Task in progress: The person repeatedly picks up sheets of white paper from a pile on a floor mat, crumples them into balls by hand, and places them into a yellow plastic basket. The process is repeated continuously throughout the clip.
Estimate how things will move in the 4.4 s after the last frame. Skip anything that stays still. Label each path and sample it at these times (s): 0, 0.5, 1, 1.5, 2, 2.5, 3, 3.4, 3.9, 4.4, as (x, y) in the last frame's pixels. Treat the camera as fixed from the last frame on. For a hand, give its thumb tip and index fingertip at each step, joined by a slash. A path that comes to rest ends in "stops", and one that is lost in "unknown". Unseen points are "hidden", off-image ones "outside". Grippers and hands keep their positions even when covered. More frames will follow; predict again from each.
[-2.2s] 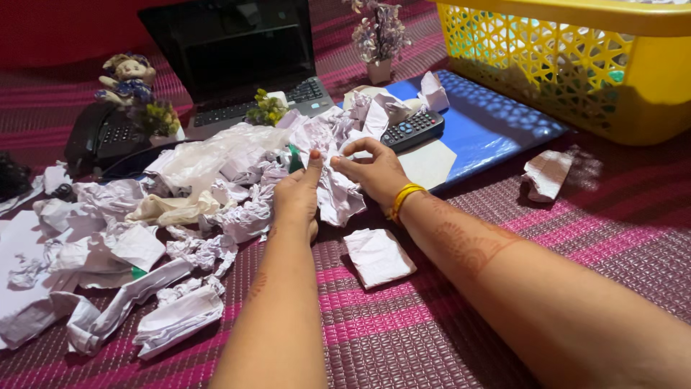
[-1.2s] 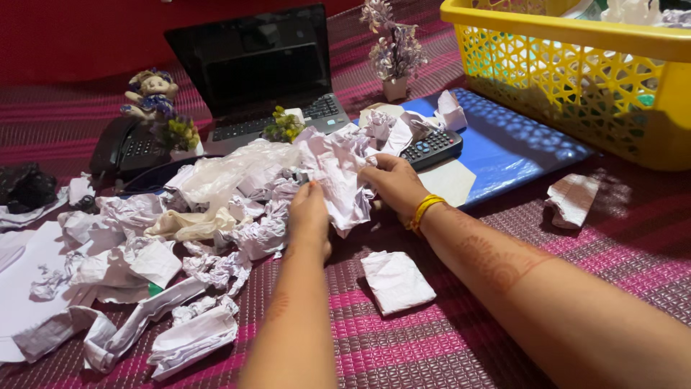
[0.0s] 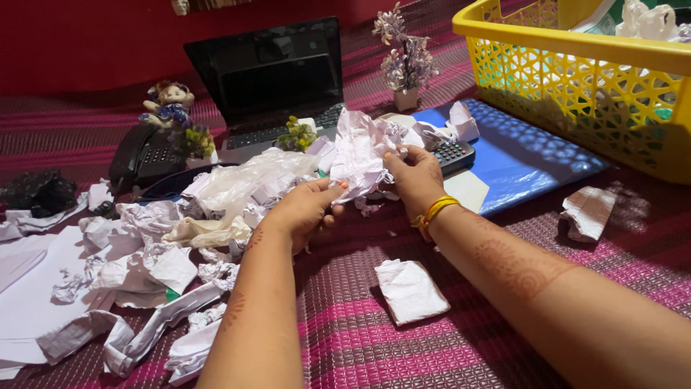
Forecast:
crumpled torn white paper sheet: (362, 155) (361, 167) (366, 179) (362, 183) (347, 191) (346, 185) (336, 159) (332, 174) (332, 199) (316, 197)
left hand: (345, 187)/(348, 193) (357, 148)/(348, 146) (369, 181)/(352, 191) (379, 194)/(364, 184) (353, 189)/(358, 194) (311, 183)/(320, 180) (286, 169)/(287, 177) (269, 187)/(265, 176) (257, 205)/(257, 184) (274, 166)/(249, 169)
right hand: (385, 154)/(384, 152) (388, 152)/(382, 150) (385, 150)/(379, 149) (376, 158)/(379, 157) (368, 178)/(362, 183) (381, 171)/(380, 172) (401, 171)/(392, 154) (403, 160)/(401, 163) (389, 189)/(378, 175) (365, 175)/(367, 184)

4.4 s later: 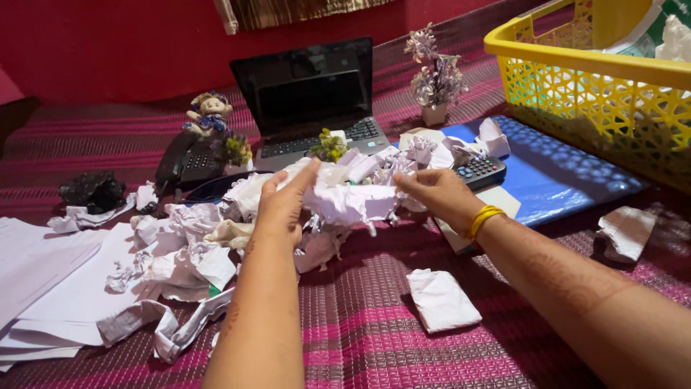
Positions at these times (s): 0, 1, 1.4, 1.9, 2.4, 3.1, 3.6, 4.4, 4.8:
crumpled torn white paper sheet: (351, 202) (360, 168) (346, 174) (389, 207) (393, 215) (391, 204) (398, 219) (393, 228) (396, 233)
left hand: (314, 171)/(288, 173) (357, 158)/(361, 167) (343, 177)/(347, 181) (393, 187)/(384, 198) (375, 189)/(374, 188) (365, 194)/(373, 181) (377, 185)/(374, 173) (370, 206)/(370, 193) (376, 212)/(375, 203)
right hand: (399, 183)/(400, 192) (396, 176)/(391, 172) (373, 192)/(386, 190) (404, 186)/(405, 190) (402, 184)/(403, 180) (416, 165)/(405, 175) (402, 191)/(396, 173) (391, 207)/(390, 191) (398, 214)/(395, 205)

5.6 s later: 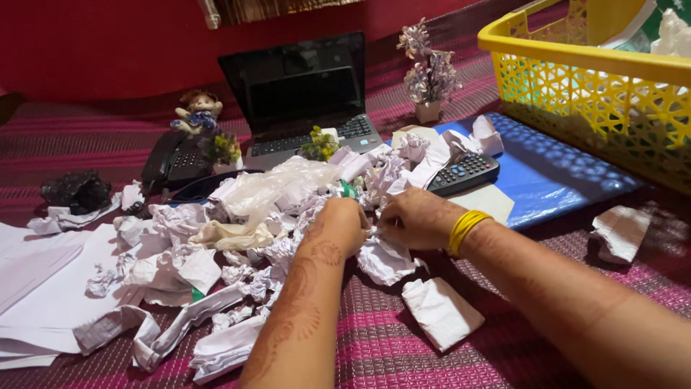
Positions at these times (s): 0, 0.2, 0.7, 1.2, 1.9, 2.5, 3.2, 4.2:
crumpled torn white paper sheet: (383, 254) (382, 253) (387, 251) (390, 248) (388, 240) (369, 199) (368, 176) (366, 178)
left hand: (366, 236)/(369, 229) (355, 234)/(368, 227) (362, 215)/(361, 215) (361, 215)/(362, 211) (373, 230)/(367, 215) (363, 197)/(355, 183) (363, 185)/(354, 170) (353, 167)/(350, 160)
right hand: (384, 232)/(390, 228) (389, 234)/(380, 225) (384, 234)/(371, 213) (386, 232)/(389, 225) (385, 229)/(391, 220) (380, 183)/(383, 173) (390, 168)/(383, 168) (382, 178)/(379, 172)

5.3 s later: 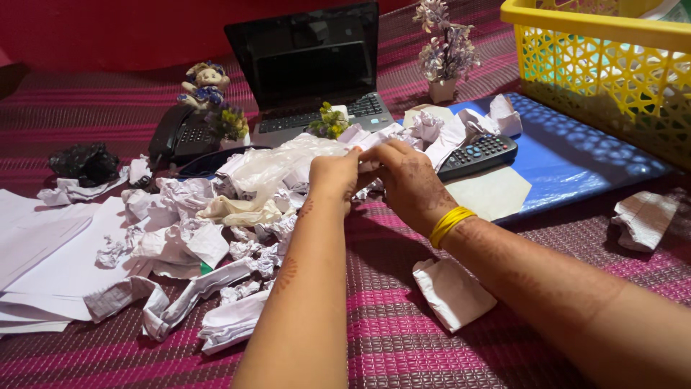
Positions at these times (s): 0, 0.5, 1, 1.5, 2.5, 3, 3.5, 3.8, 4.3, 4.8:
crumpled torn white paper sheet: (368, 169) (385, 154) (386, 160) (375, 160) (401, 158) (426, 125) (430, 117) (473, 65) outside hidden
left hand: (359, 146)/(367, 155) (374, 160)/(382, 155) (390, 157)/(395, 149) (380, 155)/(375, 156) (374, 149)/(378, 155) (372, 162)/(374, 161) (391, 145)/(395, 146) (431, 118)/(427, 122) (446, 83)/(441, 85) (395, 129)/(391, 132)
right hand: (377, 168)/(365, 158) (389, 175)/(386, 122) (388, 163)/(389, 163) (379, 166)/(383, 135) (400, 163)/(396, 158) (417, 132)/(416, 168) (437, 116)/(435, 163) (470, 71)/(481, 43) outside outside

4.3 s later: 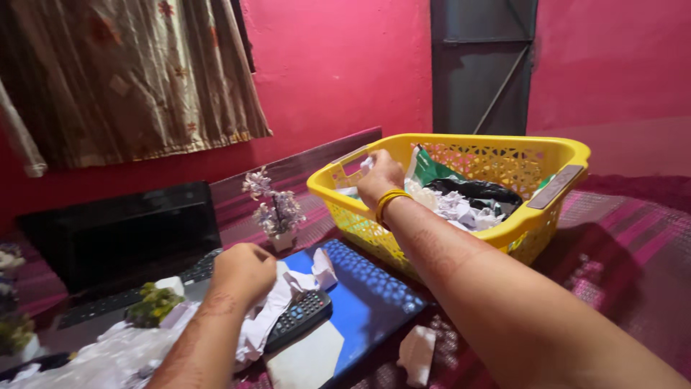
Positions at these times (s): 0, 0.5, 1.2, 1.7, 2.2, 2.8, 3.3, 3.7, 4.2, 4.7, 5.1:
long creased white paper strip: (268, 308) (268, 308) (268, 308) (265, 316) (262, 324) (237, 356) (243, 339) (242, 314) (229, 317) (241, 333) (241, 317)
left hand: (271, 260)/(270, 259) (234, 302)/(232, 303) (216, 376)/(219, 353) (220, 380)/(223, 353) (227, 383)/(219, 353) (215, 384)/(209, 352) (233, 353)/(216, 346) (237, 330)/(216, 315) (221, 336)/(238, 336) (229, 339)/(238, 329) (224, 329)/(231, 353)
right hand: (366, 176)/(373, 155) (356, 195)/(345, 182) (257, 355)/(238, 345) (250, 362)/(254, 335) (237, 359)/(250, 328) (231, 304)/(234, 295) (263, 298)/(266, 289) (246, 309)/(249, 308) (228, 329)/(233, 313) (249, 322)/(251, 318) (254, 324)/(250, 323)

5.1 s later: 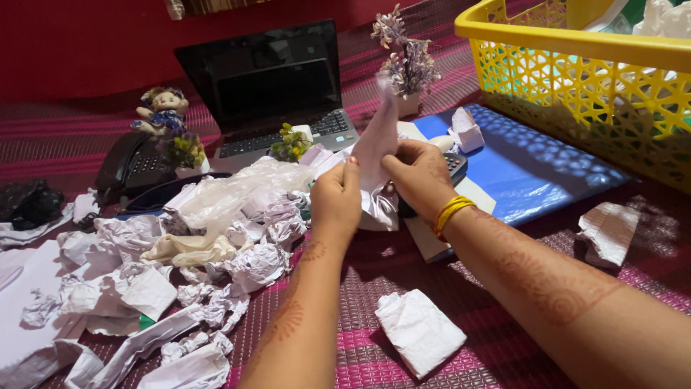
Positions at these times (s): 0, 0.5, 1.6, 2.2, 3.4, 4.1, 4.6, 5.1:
long creased white paper strip: (377, 140) (382, 148) (385, 155) (384, 163) (374, 232) (362, 263) (367, 216) (346, 223)
left hand: (354, 159)/(358, 186) (380, 168)/(362, 184) (310, 176)/(310, 170) (319, 166)/(301, 158) (339, 196)/(328, 188) (328, 187)/(323, 203) (342, 188)/(348, 192) (324, 166)/(315, 181)
right hand: (383, 159)/(378, 160) (382, 147)/(378, 143) (448, 130)/(458, 129) (437, 135)/(437, 140) (378, 185)/(376, 185) (359, 178)/(367, 188) (394, 155)/(398, 166) (320, 179)/(354, 186)

